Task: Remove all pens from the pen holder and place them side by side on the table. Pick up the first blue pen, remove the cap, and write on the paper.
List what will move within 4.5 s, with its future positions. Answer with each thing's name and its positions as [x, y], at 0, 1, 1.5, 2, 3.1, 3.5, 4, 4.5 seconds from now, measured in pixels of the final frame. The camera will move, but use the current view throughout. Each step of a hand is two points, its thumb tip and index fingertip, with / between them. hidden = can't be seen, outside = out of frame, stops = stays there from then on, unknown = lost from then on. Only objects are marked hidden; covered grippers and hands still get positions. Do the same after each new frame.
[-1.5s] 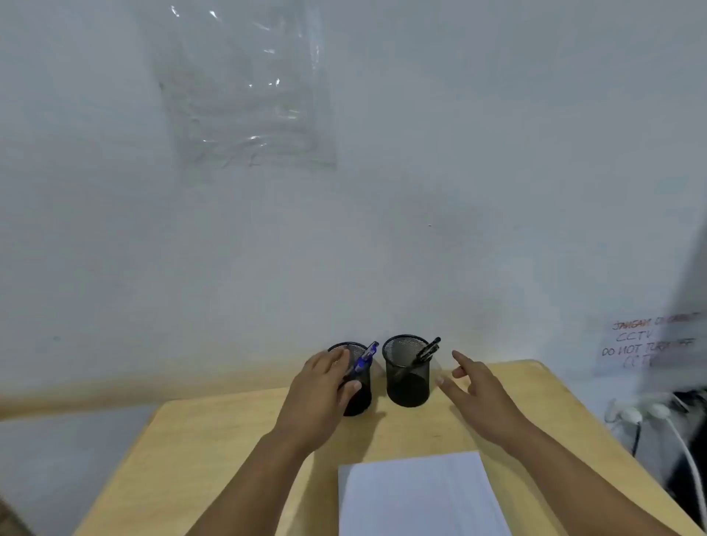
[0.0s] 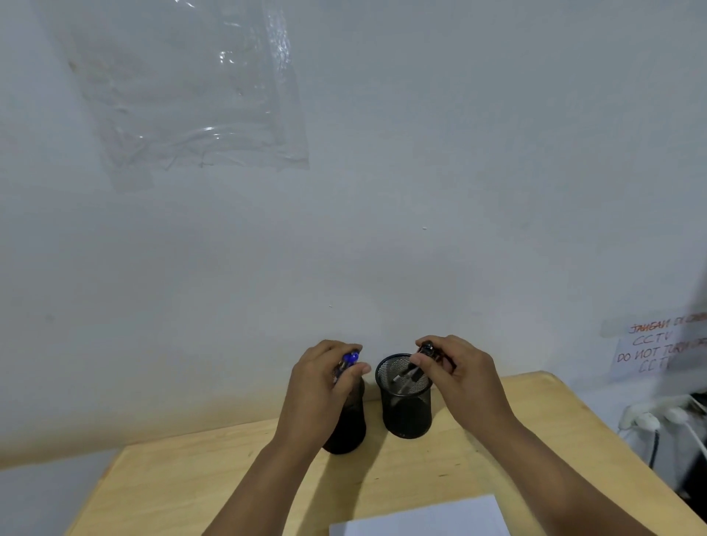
blue pen: [347, 362] outside outside outside outside outside outside outside
blue pen: [352, 359] outside outside outside stops
bunch of black pens: [420, 361] outside outside outside outside stops
left hand: [366, 362]/[363, 345] outside outside outside outside outside outside outside
right hand: [416, 356]/[417, 345] outside outside outside outside outside outside outside

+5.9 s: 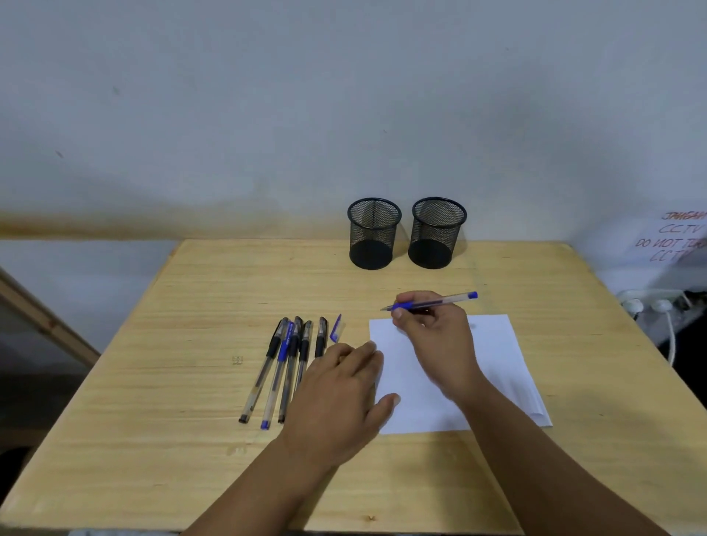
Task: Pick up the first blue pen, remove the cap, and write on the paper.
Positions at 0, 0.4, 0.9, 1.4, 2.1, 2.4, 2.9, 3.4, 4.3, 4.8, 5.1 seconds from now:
blue pen: [433, 302] [423, 299] [423, 289] [419, 296] [414, 304] [415, 303] [414, 304] [418, 302] stops
right hand: [398, 311]/[397, 301] [390, 310]/[396, 307] [389, 301]/[395, 300] [385, 307]/[390, 311] [380, 315]/[385, 314] [381, 314]/[387, 313] [379, 315]/[386, 316] [383, 312]/[389, 314] stops

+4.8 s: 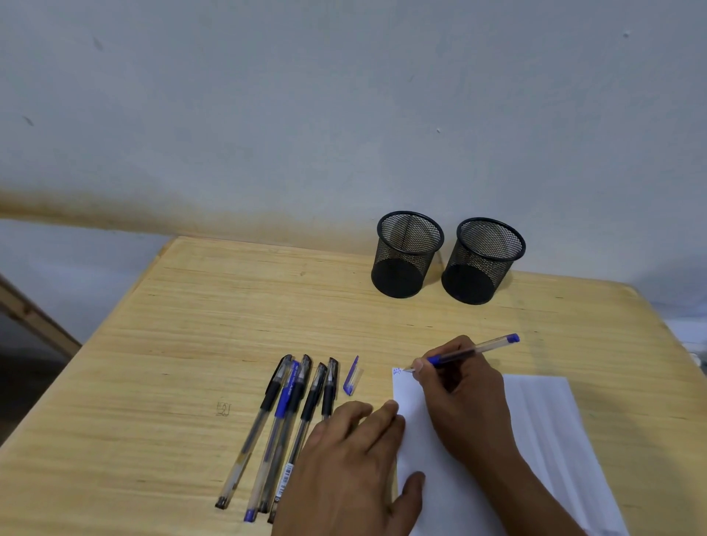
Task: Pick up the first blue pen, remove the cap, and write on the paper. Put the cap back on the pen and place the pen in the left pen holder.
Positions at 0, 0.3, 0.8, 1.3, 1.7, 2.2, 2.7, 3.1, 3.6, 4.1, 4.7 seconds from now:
blue pen: [465, 354] [464, 353] [463, 354] [468, 353] [484, 345] [534, 381] [598, 427] [601, 439] [600, 426] [539, 447] [522, 510]
blue pen cap: [351, 376] [351, 376] [351, 376] [351, 376] [351, 376] [351, 376] [353, 376] [354, 373] [408, 409] [428, 459] [444, 511]
left hand: [423, 493]/[406, 430] [423, 491]/[407, 431] [425, 494]/[408, 433] [423, 493]/[406, 433] [423, 499]/[408, 438] [425, 480]/[388, 471] [360, 374]/[346, 379] [357, 362]/[343, 386] [406, 416]/[414, 404] [420, 466]/[428, 445] [417, 498]/[433, 491]
right hand: [417, 360]/[426, 364] [417, 360]/[425, 363] [415, 360]/[424, 364] [419, 360]/[427, 364] [441, 345]/[441, 350] [478, 376]/[476, 377] [529, 419]/[525, 419] [530, 432]/[527, 431] [522, 417]/[520, 413] [469, 450]/[470, 439] [442, 508]/[444, 499]

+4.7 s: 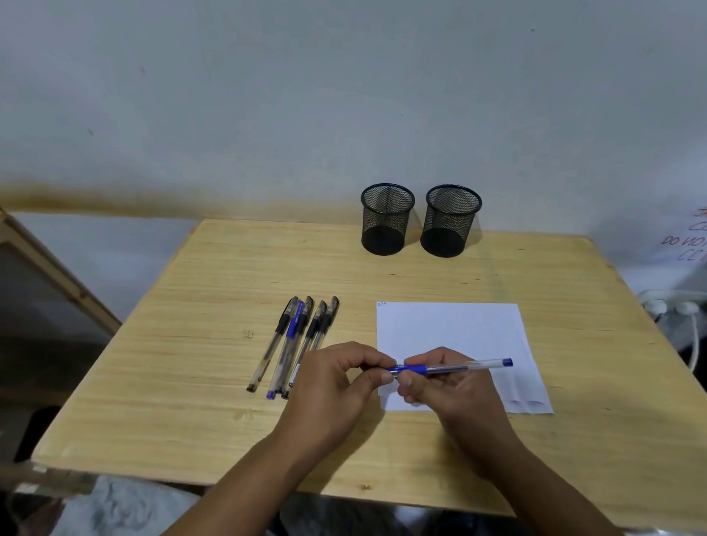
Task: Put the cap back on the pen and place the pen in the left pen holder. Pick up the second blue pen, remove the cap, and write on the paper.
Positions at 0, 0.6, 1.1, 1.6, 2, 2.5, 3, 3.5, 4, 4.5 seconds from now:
blue pen: [453, 367] [444, 279] [414, 195] [395, 213] stops
blue pen: [286, 349] [286, 349] [286, 349] [286, 349] [286, 349] [286, 349] [286, 349] [281, 350] [298, 317] [387, 319]
blue pen cap: [400, 370] [413, 316] [413, 269] [413, 229] [413, 200] stops
blue pen cap: hidden hidden hidden hidden hidden hidden hidden hidden [289, 278] [340, 301]
left hand: [384, 370]/[394, 362] [389, 331]/[385, 315] [385, 228]/[351, 204] [394, 222]/[375, 206] [357, 239]/[347, 221] [291, 291]/[300, 279] [291, 297]/[307, 301] [283, 299]/[308, 300] [289, 271]/[295, 266] [334, 300]/[330, 298]
right hand: [401, 375]/[404, 369] [424, 298]/[422, 294] [436, 200]/[431, 202] [403, 197]/[402, 206] [415, 189]/[416, 186] [287, 377]/[301, 327] [281, 382]/[284, 339] [252, 401]/[274, 358] [307, 369]/[307, 338] [434, 338]/[426, 331]

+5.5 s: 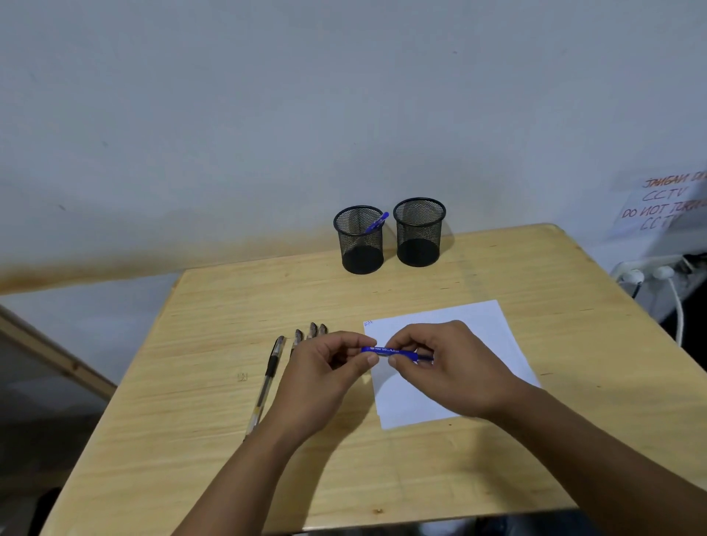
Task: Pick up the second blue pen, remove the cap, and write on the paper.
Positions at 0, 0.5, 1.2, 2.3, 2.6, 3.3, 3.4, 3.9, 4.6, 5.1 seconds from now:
blue pen: [418, 357] [415, 360] [410, 366] [422, 367] [413, 352] [428, 353] [429, 350] [426, 282] [422, 300] [422, 301]
blue pen cap: [376, 350] [370, 349] [366, 359] [335, 338] [340, 335] stops
left hand: [374, 356]/[377, 345] [367, 348]/[377, 348] [365, 355]/[371, 369] [324, 341]/[335, 336] [330, 339]/[335, 359] [374, 374]/[367, 377] [393, 392]/[378, 369] [402, 401]/[383, 374] [404, 393]/[382, 356] [401, 390]/[379, 354]
right hand: [393, 357]/[387, 356] [382, 356]/[388, 361] [377, 362]/[385, 361] [388, 366]/[398, 375] [403, 351]/[393, 350] [427, 340]/[414, 318] [424, 341]/[416, 314] [406, 293]/[400, 290] [388, 310]/[393, 311] [388, 309]/[393, 313]

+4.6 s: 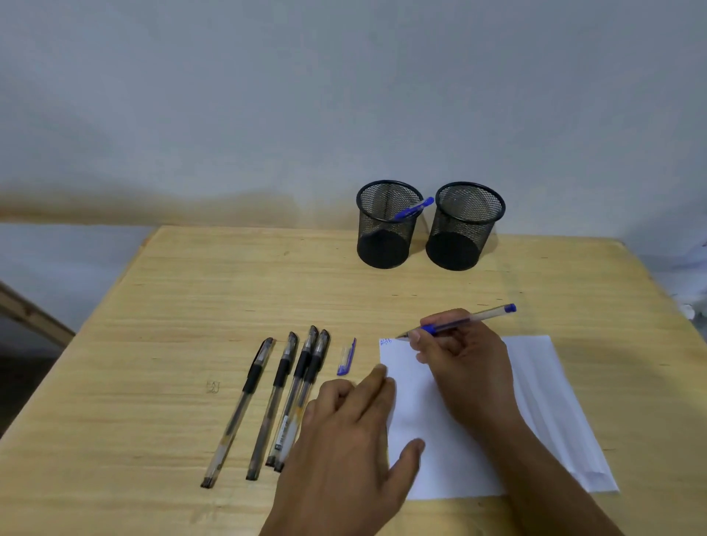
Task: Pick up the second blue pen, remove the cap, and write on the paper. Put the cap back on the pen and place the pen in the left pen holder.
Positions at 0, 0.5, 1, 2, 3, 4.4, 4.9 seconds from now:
blue pen: [458, 322] [458, 323] [456, 324] [459, 322] [459, 321] [552, 395] [559, 410]
blue pen cap: [347, 357] [347, 357] [347, 357] [347, 357] [347, 357] [346, 358] [367, 374]
left hand: [423, 449]/[396, 386] [419, 445]/[393, 384] [418, 445]/[392, 386] [420, 445]/[394, 386] [418, 445]/[392, 386] [348, 372]/[347, 374] [355, 383]/[364, 375]
right hand: [413, 328]/[419, 332] [414, 327]/[418, 333] [410, 331]/[418, 334] [413, 329]/[422, 332] [414, 329]/[424, 331] [487, 389]/[495, 389] [493, 408]/[498, 411]

